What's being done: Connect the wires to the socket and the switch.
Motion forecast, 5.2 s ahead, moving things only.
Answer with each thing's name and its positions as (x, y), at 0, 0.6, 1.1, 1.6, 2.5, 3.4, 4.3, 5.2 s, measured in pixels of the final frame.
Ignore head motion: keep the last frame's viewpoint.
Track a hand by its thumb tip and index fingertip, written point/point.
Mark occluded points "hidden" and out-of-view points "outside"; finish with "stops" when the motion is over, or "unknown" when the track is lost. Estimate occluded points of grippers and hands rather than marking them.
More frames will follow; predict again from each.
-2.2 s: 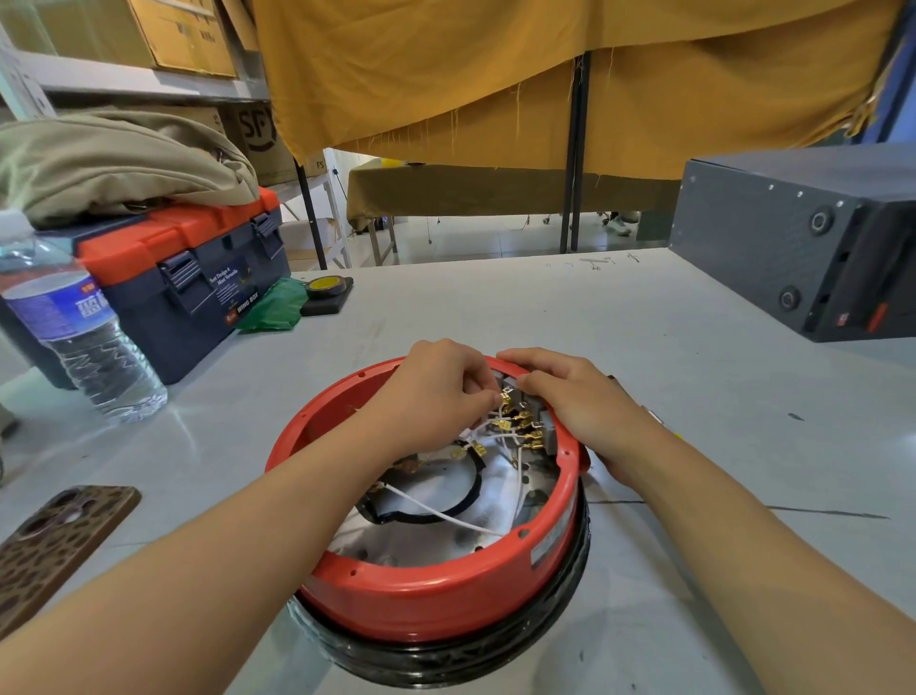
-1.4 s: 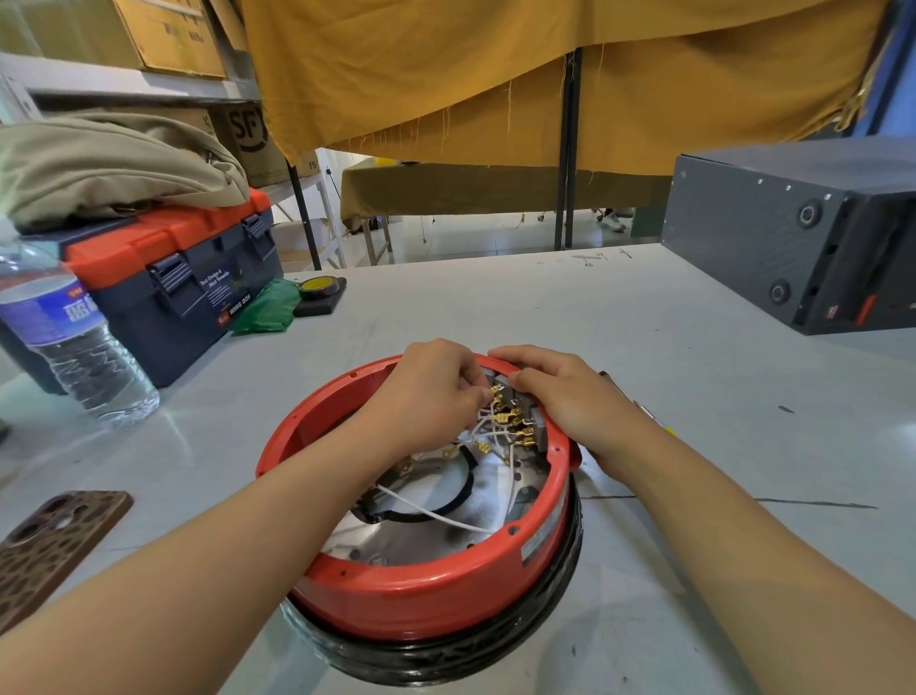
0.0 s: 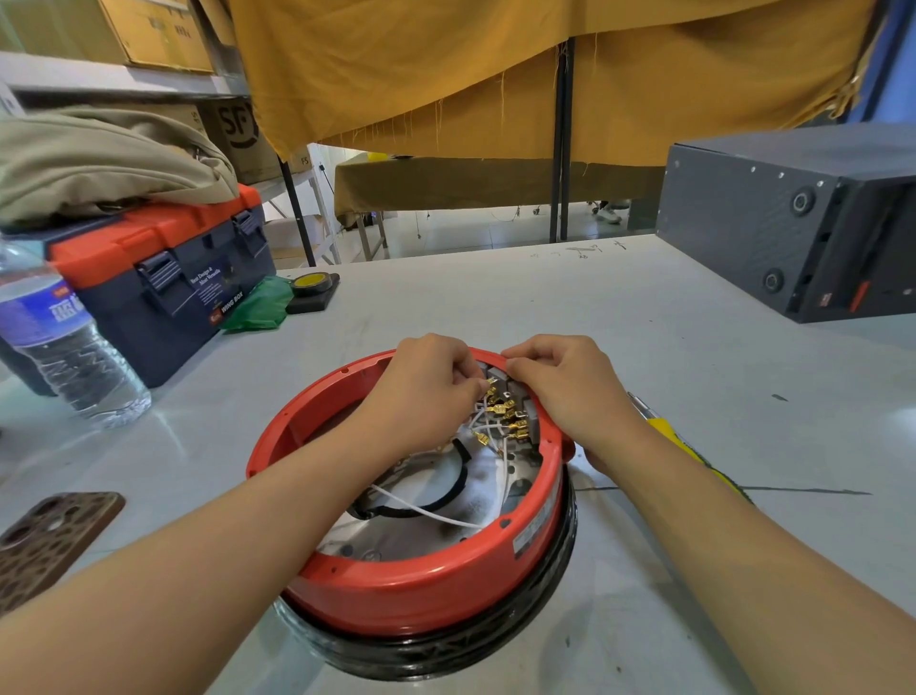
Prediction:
white wires with brass connectors: (481, 418) (483, 418) (490, 432) (486, 428) (488, 426) (491, 426) (491, 425) (494, 436)
left hand: (483, 374)/(482, 389) (486, 373)/(485, 386) (503, 402)/(496, 406) (502, 401)/(494, 407) (498, 391)/(484, 409) (500, 386)/(492, 407) (501, 386)/(493, 403) (515, 408)/(510, 416)
right hand: (509, 360)/(492, 359) (502, 362)/(490, 359) (506, 367)/(491, 357) (505, 369)/(490, 359) (505, 368)/(490, 358) (533, 359)/(490, 359) (531, 358)/(490, 362) (520, 365)/(490, 359)

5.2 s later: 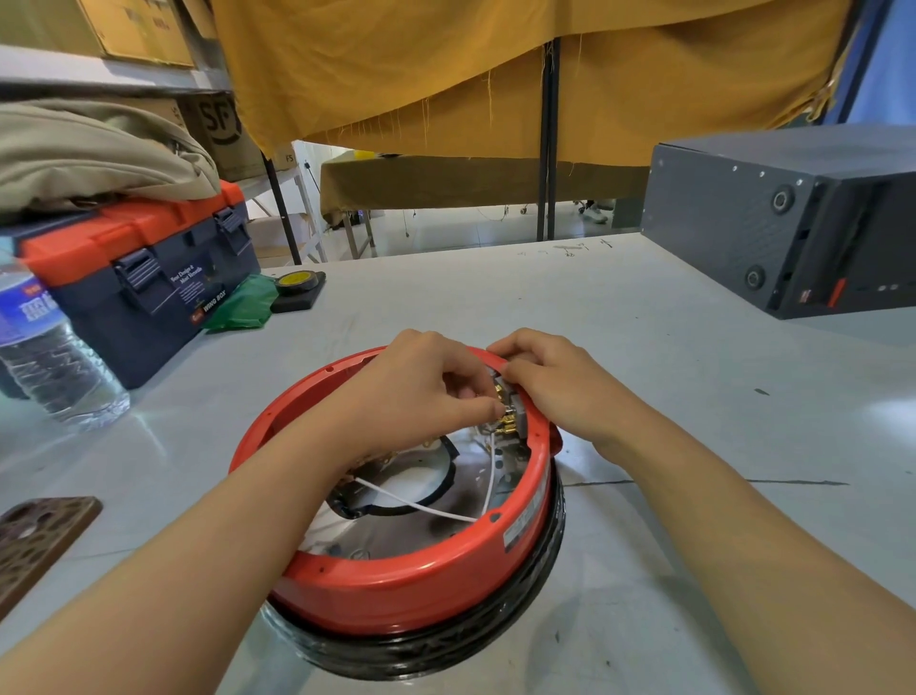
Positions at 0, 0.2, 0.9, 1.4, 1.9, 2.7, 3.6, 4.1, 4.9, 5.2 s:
round red and black cooker base: (402, 504) (402, 505) (401, 504) (399, 503) (398, 503) (400, 503) (411, 497) (396, 400) (419, 339) (431, 380)
white wires with brass connectors: (482, 433) (484, 436) (493, 435) (504, 435) (501, 437) (494, 445) (309, 354) stops
left hand: (503, 404)/(498, 413) (503, 412)/(499, 421) (493, 409)/(491, 419) (498, 405)/(491, 419) (499, 406)/(490, 420) (498, 405)/(500, 421) (342, 363)/(341, 341) (267, 304)/(265, 320) (275, 280)/(304, 293) (316, 335)/(327, 348)
right hand: (507, 362)/(478, 356) (500, 361)/(478, 357) (502, 361)/(480, 356) (499, 359)/(479, 352) (500, 367)/(463, 354) (498, 367)/(467, 348) (492, 363)/(518, 398) (509, 285)/(508, 315) (568, 237)/(553, 282) (532, 348)/(535, 350)

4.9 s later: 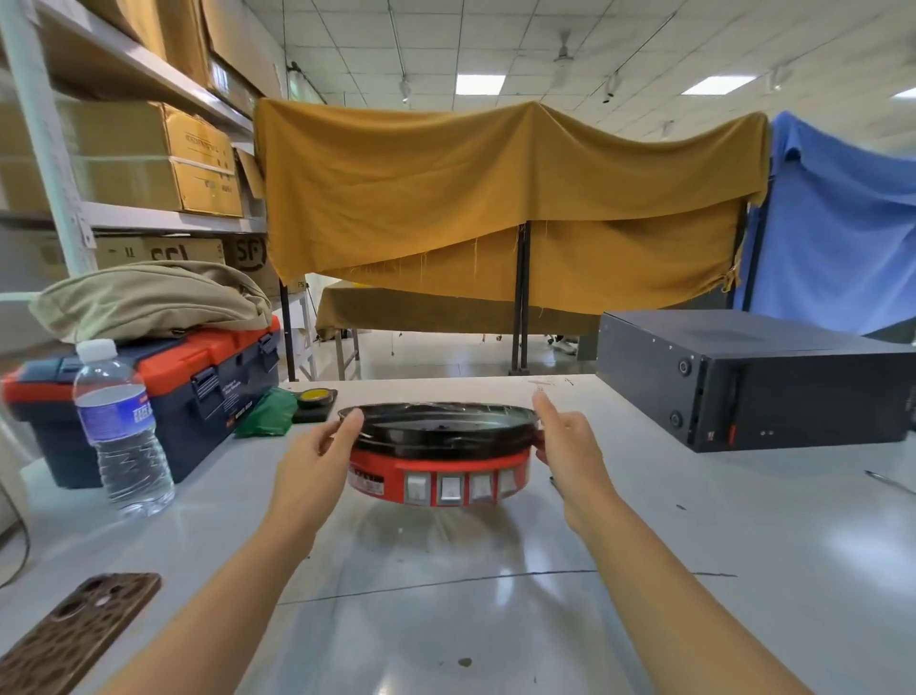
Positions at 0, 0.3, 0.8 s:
round red and black cooker base: (439, 453) (444, 483) (450, 499)
left hand: (351, 407)/(361, 416) (366, 446)/(367, 456) (357, 488)/(356, 484)
right hand: (538, 392)/(529, 418) (516, 463)/(517, 465) (533, 475)/(527, 470)

